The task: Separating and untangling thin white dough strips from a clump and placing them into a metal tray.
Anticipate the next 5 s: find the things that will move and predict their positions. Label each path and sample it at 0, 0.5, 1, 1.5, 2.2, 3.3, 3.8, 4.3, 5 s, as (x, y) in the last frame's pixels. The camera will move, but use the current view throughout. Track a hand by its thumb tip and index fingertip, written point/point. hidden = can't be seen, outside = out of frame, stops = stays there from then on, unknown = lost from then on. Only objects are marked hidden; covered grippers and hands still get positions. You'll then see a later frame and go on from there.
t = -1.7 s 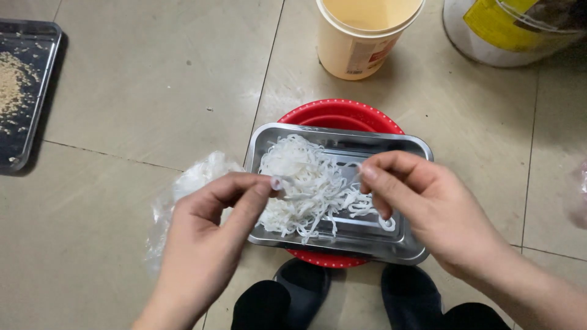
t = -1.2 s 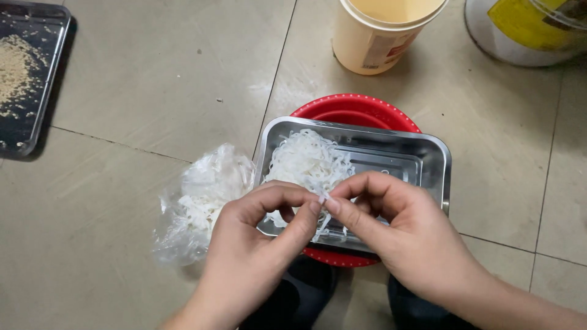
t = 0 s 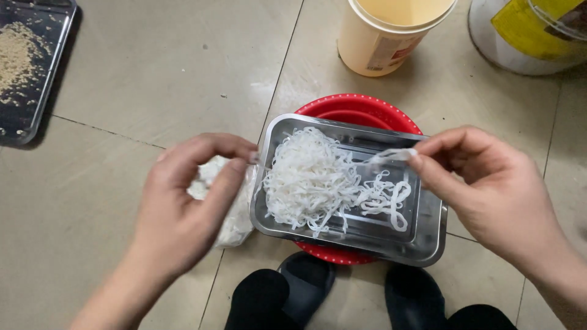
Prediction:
long looped white dough strip: (399, 204) (399, 204) (399, 204) (399, 208) (393, 226) (360, 190) (368, 177) (432, 199) (426, 214)
left hand: (236, 169)/(249, 162) (288, 158)/(289, 142) (292, 141)/(286, 103) (339, 217)/(342, 190) (375, 247)/(378, 244) (190, 143)/(209, 138) (107, 111)/(129, 104) (293, 182)/(293, 177) (273, 180)/(276, 129)
right hand: (418, 167)/(417, 161) (334, 141)/(326, 133) (418, 172)/(414, 166) (394, 204)/(402, 206) (391, 252)/(385, 250) (461, 223)/(461, 219) (478, 227)/(480, 225) (485, 232)/(489, 222) (453, 246)/(456, 226)

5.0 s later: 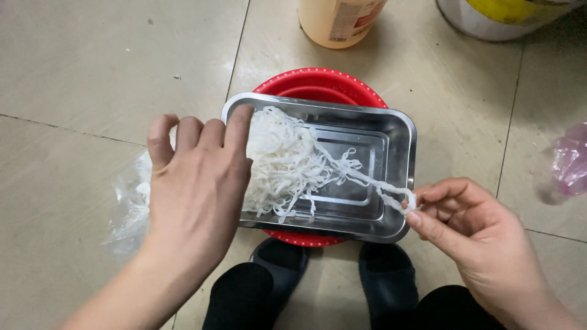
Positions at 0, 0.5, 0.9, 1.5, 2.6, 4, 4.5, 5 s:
long looped white dough strip: (385, 188) (355, 218) (354, 206) (361, 192) (346, 153) hidden (400, 161) (368, 166)
left hand: (234, 160)/(235, 104) (343, 192)/(353, 216) (346, 207)/(361, 214) (344, 203)/(350, 202) (142, 105)/(158, 109) (269, 144)/(265, 146) (329, 179)/(322, 168) (366, 194)/(365, 188)
right hand: (419, 222)/(422, 202) (373, 263)/(380, 247) (386, 227)/(369, 214) (382, 203)/(371, 201) (476, 167)/(463, 168) unknown

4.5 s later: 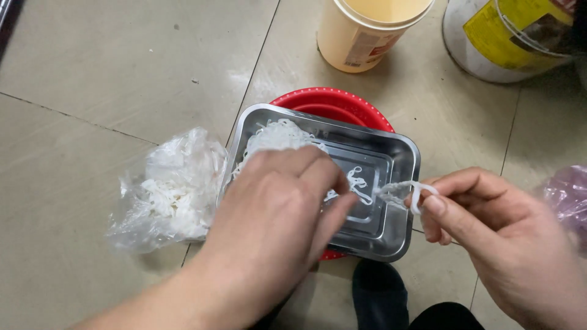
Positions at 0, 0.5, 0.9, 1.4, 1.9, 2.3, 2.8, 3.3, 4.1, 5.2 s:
long looped white dough strip: (408, 191) (385, 195) (339, 165) (263, 155) (103, 60) (167, 177) (353, 196) (365, 206) (362, 211) (357, 193)
left hand: (347, 204)/(339, 192) (382, 221)/(380, 215) (222, 148)/(250, 154) outside/(53, 76) outside/(9, 98) (71, 132)/(120, 61) (338, 232)/(358, 175) (361, 247)/(372, 188) (356, 240)/(365, 193) (222, 199)/(235, 199)
right hand: (438, 206)/(424, 199) (411, 207)/(389, 201) (455, 183)/(444, 186) (486, 193)/(481, 195) (558, 177)/(544, 173) (520, 203)/(526, 196) (393, 248)/(387, 236) (376, 240)/(364, 237) (374, 240)/(365, 236) (491, 191)/(467, 192)

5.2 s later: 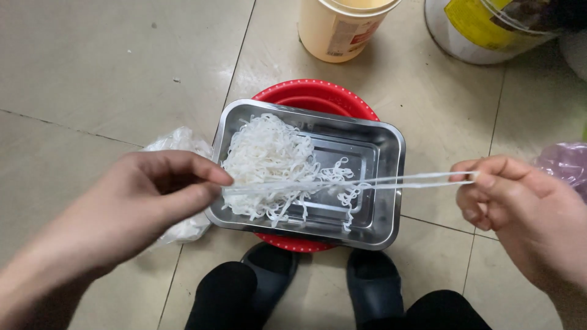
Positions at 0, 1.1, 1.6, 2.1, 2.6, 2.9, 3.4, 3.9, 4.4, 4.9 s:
long looped white dough strip: (349, 184) hidden (375, 185) hidden hidden hidden hidden hidden hidden hidden
small tangle of dough strips: (341, 182) (341, 182) (341, 182) (341, 182) (341, 182) (341, 182) (331, 175) (333, 175) (340, 181) (339, 181)

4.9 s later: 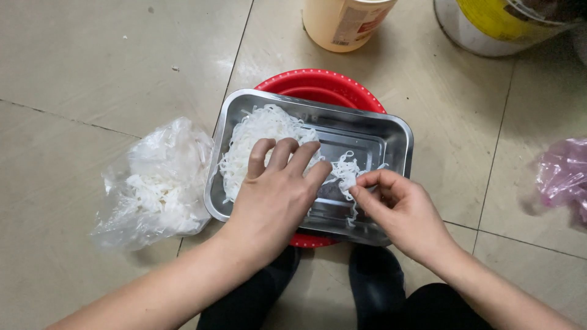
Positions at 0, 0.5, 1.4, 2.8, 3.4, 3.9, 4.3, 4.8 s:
left hand: (310, 187)/(316, 166) (337, 204)/(332, 192) (326, 207)/(333, 201) (299, 208)/(322, 180) (309, 189)/(311, 181) (310, 237)/(314, 222) (328, 231)/(327, 215) (307, 237)/(313, 227)
right hand: (357, 196)/(352, 192) (353, 201)/(349, 196) (354, 210)/(349, 203) (361, 201)/(354, 192) (359, 180)/(352, 175) (368, 176)/(371, 141) (377, 180)/(389, 161) (403, 171)/(410, 185)

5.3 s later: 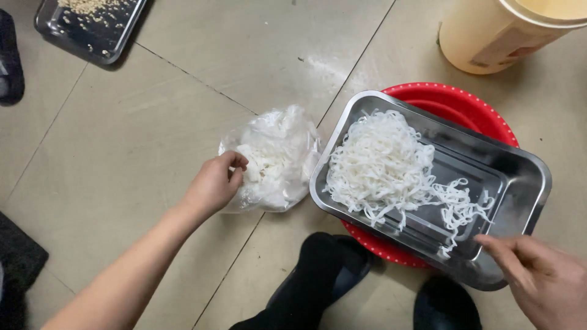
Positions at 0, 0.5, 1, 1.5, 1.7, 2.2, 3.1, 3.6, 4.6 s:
thick white dough clump: hidden (257, 168) (185, 159) (47, 100) (124, 139) (482, 169) (505, 223) (444, 222) (349, 175)
left hand: (237, 173)/(243, 168) (253, 171)/(248, 176) (157, 151)/(177, 148) (74, 97)/(79, 134) outside outside/(562, 141) (510, 257)/(514, 228) (437, 232)/(445, 237) (332, 148)/(359, 180)
right hand: (484, 243)/(495, 256) (479, 254)/(476, 238) (482, 254)/(476, 235) (479, 259)/(473, 240) (470, 264)/(470, 243) (511, 269)/(487, 215) (517, 268)/(509, 245) outside outside

